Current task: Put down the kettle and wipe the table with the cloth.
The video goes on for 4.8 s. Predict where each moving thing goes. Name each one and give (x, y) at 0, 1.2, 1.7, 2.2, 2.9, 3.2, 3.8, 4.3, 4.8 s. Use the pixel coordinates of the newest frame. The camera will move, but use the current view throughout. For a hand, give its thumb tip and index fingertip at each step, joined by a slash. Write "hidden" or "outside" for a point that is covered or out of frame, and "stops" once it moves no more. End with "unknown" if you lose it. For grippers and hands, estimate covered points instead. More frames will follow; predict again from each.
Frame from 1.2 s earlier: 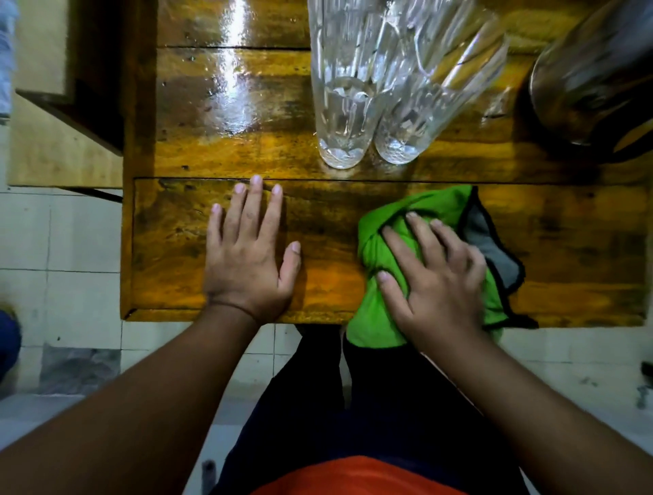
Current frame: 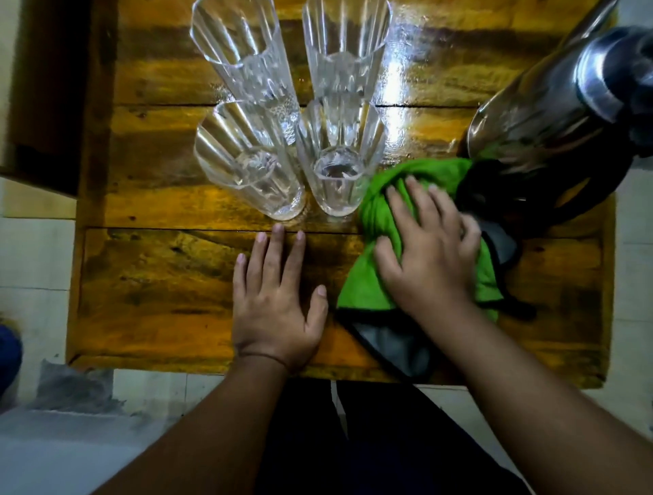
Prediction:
green and grey cloth: (428, 263) (393, 293) (356, 291) (361, 294) (452, 326) (448, 283) (463, 280) (478, 295) (472, 296)
left hand: (318, 285)/(293, 231) (303, 290)/(284, 232) (264, 290)/(232, 237) (264, 289)/(233, 238) (346, 298)/(315, 245) (361, 306)/(336, 251) (360, 305)/(336, 251) (361, 305)/(336, 250) (379, 298)/(363, 243)
right hand: (383, 240)/(393, 191) (336, 296)/(343, 250) (302, 311)/(305, 263) (315, 317)/(316, 269) (401, 342)/(407, 292) (388, 270)/(394, 224) (413, 259)/(428, 212) (431, 274)/(445, 228) (416, 278)/(426, 232)

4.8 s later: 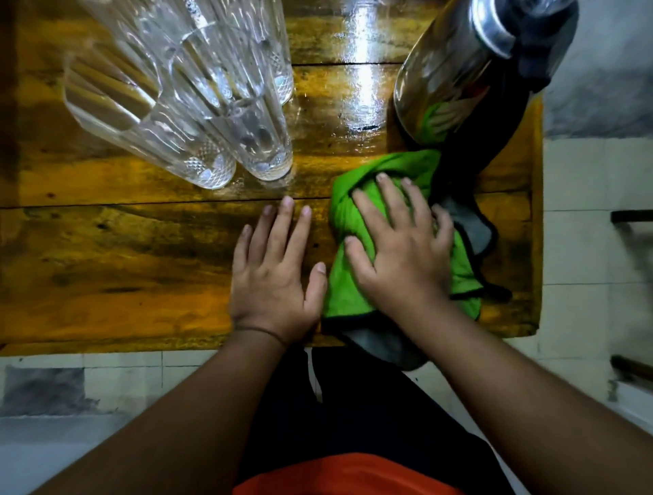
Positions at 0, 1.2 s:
green and grey cloth: (406, 253) (426, 257)
right hand: (351, 239)/(361, 193) (362, 275)/(380, 215)

